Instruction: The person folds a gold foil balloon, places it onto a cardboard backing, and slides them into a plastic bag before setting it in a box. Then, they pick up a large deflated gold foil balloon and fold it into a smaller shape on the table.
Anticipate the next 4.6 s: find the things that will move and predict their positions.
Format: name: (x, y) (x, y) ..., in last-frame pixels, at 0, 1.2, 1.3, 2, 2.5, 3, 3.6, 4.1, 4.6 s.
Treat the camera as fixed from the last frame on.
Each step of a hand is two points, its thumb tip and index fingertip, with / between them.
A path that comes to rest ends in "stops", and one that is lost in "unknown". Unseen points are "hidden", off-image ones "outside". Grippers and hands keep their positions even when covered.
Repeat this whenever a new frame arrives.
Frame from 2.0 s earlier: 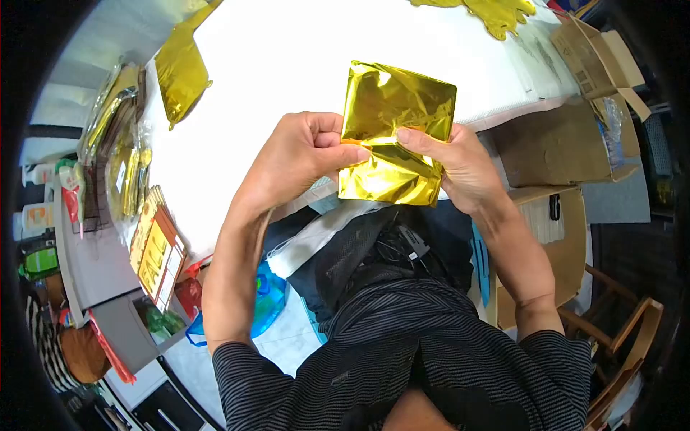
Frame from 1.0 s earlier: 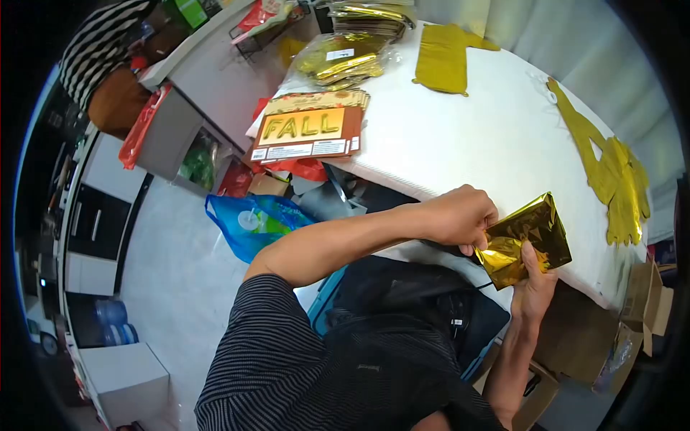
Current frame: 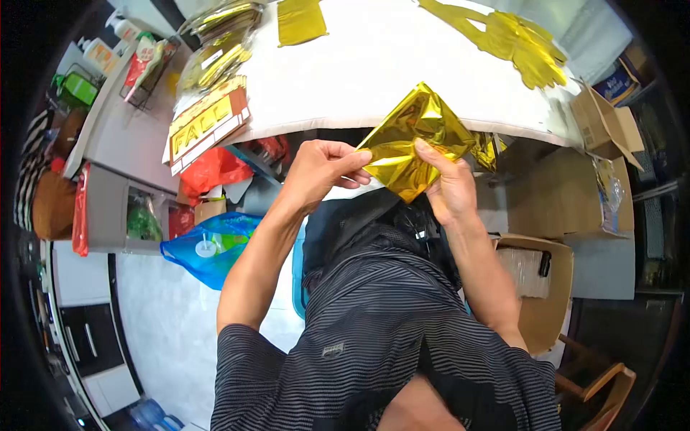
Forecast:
folded gold foil balloon: (416, 142) (409, 129) (409, 130) (377, 140) (373, 125) (374, 124) (362, 117) (361, 124) (358, 126)
cardboard backing card with FALL print: (207, 127) (207, 127) (207, 127) (207, 127) (207, 131) (208, 134) (209, 113) stops
left hand: (367, 153)/(366, 163) (394, 95)/(398, 88) (396, 95)/(399, 90) (283, 79)/(288, 71) (201, 112)/(196, 104) (200, 109)/(195, 107) (222, 129)/(213, 115) (229, 133)/(226, 120) (227, 135)/(239, 114)
right hand: (424, 144)/(420, 131) (408, 142)/(406, 133) (407, 142)/(406, 134) (382, 147)/(383, 131) (378, 132)/(381, 120) (379, 131)/(381, 121) (366, 120)/(367, 109) (364, 128)/(365, 117) (362, 131)/(363, 125)

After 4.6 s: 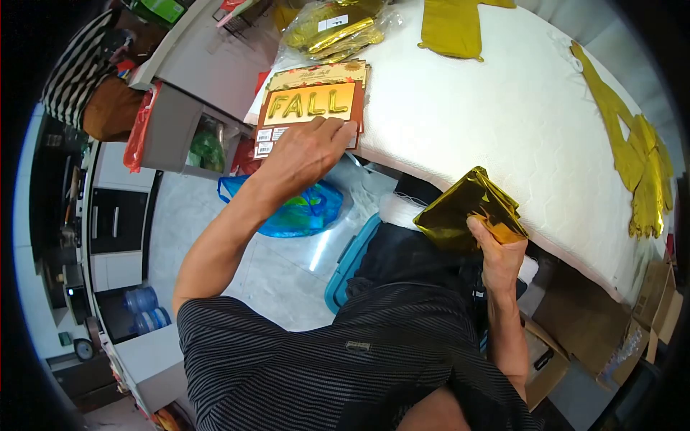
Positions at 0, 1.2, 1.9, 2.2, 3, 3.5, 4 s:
folded gold foil balloon: (471, 210) (569, 242) (578, 228) (587, 223) (594, 218) (597, 218) (592, 225)
cardboard backing card with FALL print: (308, 110) (535, 142) (526, 149) (533, 150) stops
small coil of white ribbon: hidden (589, 69) (589, 69) (589, 69) (584, 65) (593, 66) (558, 150)
left hand: (329, 145)/(351, 126) (491, 117)/(479, 96) (541, 119)/(538, 105) (546, 115)/(539, 103) (581, 66)/(576, 58) (583, 57)/(578, 59) (546, 146)/(547, 139)
right hand: (472, 220)/(476, 210) (567, 250)/(572, 241) (577, 236)/(581, 227) (588, 229)/(592, 222) (593, 219)/(596, 212) (596, 224)/(599, 217) (591, 235)/(603, 224)

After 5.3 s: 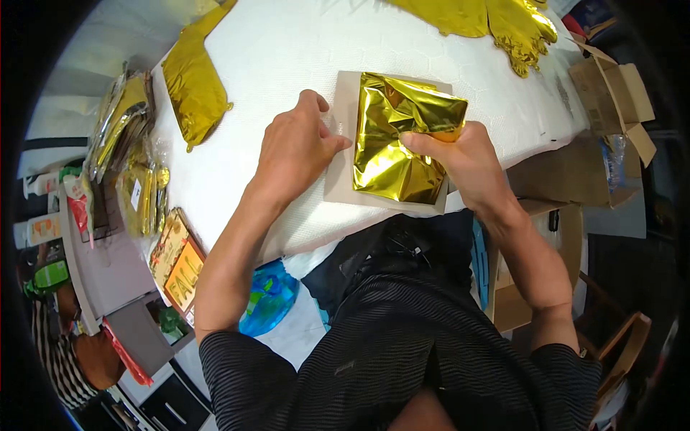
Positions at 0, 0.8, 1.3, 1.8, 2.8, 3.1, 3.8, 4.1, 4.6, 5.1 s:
folded gold foil balloon: (406, 137) (401, 139) (402, 139) (395, 123) (415, 141) (422, 146) (460, 165) (473, 178) stops
cardboard backing card with FALL print: (388, 140) (389, 143) (389, 144) (381, 130) (401, 141) (405, 147) (445, 164) (457, 174) (452, 181) (451, 179)
left hand: (340, 139)/(322, 115) (374, 143)/(370, 133) (382, 138)/(375, 135) (377, 121)/(370, 119) (398, 137)/(390, 132) (406, 142)/(396, 137) (435, 171)/(422, 143) (454, 145)/(461, 113) (455, 150)/(455, 136) (449, 144)/(449, 129)
right hand: (406, 141)/(404, 132) (402, 138)/(402, 129) (404, 139)/(406, 134) (438, 171)/(435, 158) (451, 142)/(439, 143) (451, 144)/(436, 143) (470, 175)/(464, 161) (477, 187)/(470, 175) (477, 192)/(472, 184) (476, 189)/(471, 182)

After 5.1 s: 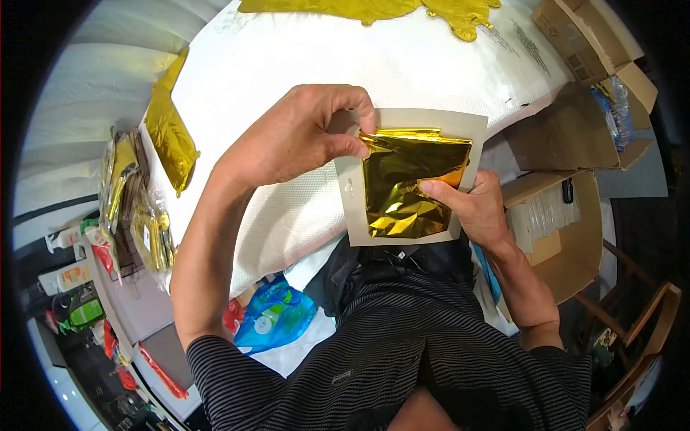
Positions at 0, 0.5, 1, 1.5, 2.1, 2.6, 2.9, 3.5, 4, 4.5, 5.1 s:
folded gold foil balloon: (413, 181) (408, 187) (411, 183) (411, 184) (416, 162) (415, 151) (417, 151) (413, 157) (413, 159) (402, 182) (399, 197)
cardboard backing card with FALL print: (408, 178) (402, 182) (406, 180) (404, 184) (411, 164) (408, 153) (409, 152) (407, 158) (407, 160) (395, 187) (391, 199)
left hand: (367, 150)/(362, 134) (372, 141)/(348, 126) (361, 109)/(346, 103) (376, 136)/(359, 111) (379, 181)/(354, 140) (367, 203)/(341, 153) (355, 194)/(353, 170) (352, 196)/(346, 187) (343, 206)/(347, 195) (358, 202)/(356, 177) (374, 226)/(371, 175)
right hand: (426, 186)/(422, 178) (422, 190)/(418, 183) (428, 190)/(423, 180) (427, 188)/(418, 175) (429, 172)/(424, 155) (432, 162)/(429, 144) (434, 164)/(431, 145) (430, 170)/(431, 149) (430, 172)/(428, 153) (414, 190)/(406, 176) (416, 196)/(407, 186)

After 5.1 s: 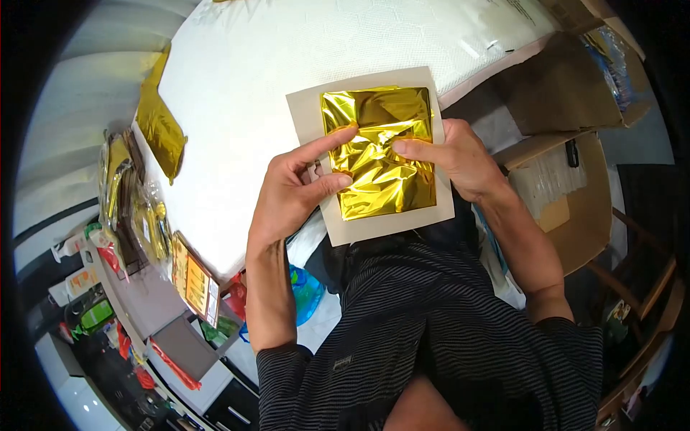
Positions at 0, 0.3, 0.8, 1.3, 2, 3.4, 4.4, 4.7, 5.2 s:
folded gold foil balloon: (381, 152) (371, 140) (378, 144) (387, 146) (419, 132) (467, 144) (448, 148) (434, 155) (421, 161)
cardboard backing card with FALL print: (372, 155) (365, 147) (368, 150) (378, 153) (409, 137) (465, 148) (439, 153) (424, 159) (411, 167)
clear plastic bag with warning text: (504, 13) (504, 13) (504, 13) (504, 13) (504, 13) (514, 15) (265, 2) (222, 70) (359, 1)
left hand: (355, 183)/(349, 132) (352, 174)/(341, 124) (357, 180)/(346, 121) (367, 180)/(356, 120) (391, 188)/(400, 109) (539, 60)/(546, 30) outside (155, 74)/(169, 64) unknown
right hand: (397, 148)/(390, 142) (394, 163)/(390, 145) (396, 160)/(391, 141) (403, 159)/(399, 140) (430, 147)/(420, 124) (479, 157)/(467, 138) (457, 162)/(448, 142) (442, 170)/(437, 151) (430, 172)/(425, 158)

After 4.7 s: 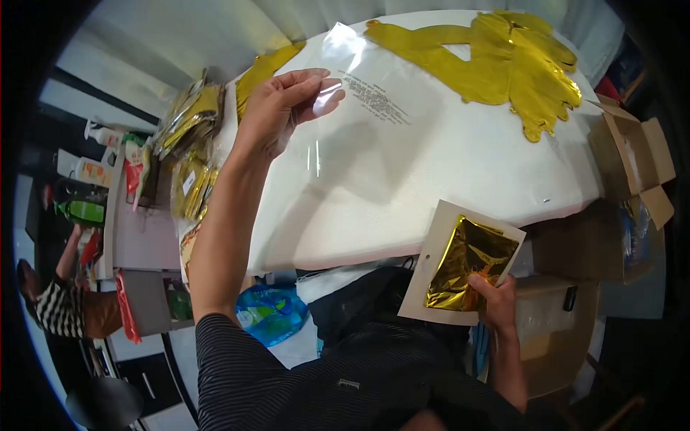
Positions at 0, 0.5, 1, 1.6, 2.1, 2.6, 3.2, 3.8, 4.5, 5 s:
folded gold foil balloon: (469, 265) (459, 266) (469, 269) (465, 268) (467, 261) (466, 260) (501, 247) (497, 245) (488, 226) (479, 224)
cardboard backing card with FALL print: (460, 265) (450, 267) (462, 269) (457, 265) (459, 262) (455, 259) (490, 245) (485, 241) (480, 226) (469, 225)
clear plastic bag with warning text: (364, 116) (482, 126) (551, 143) (546, 153) (363, 99) (360, 190) (371, 190) (374, 194) (399, 191) (393, 185)
left hand: (317, 77)/(326, 76) (437, 10)/(447, 3) (561, 165)/(559, 155) (553, 113)/(548, 122) (331, 56)/(340, 53) (351, 180)/(359, 150) (369, 215)/(368, 189) (368, 209)/(388, 188) (425, 188)/(427, 168) (442, 157)/(436, 155)
right hand: (470, 278)/(472, 262) (462, 277)/(462, 265) (474, 278)/(474, 264) (470, 277)/(468, 266) (469, 272)/(469, 260) (467, 274)/(468, 261) (500, 263)/(504, 245) (497, 260)/(500, 242) (487, 242)/(491, 239) (479, 237)/(483, 229)

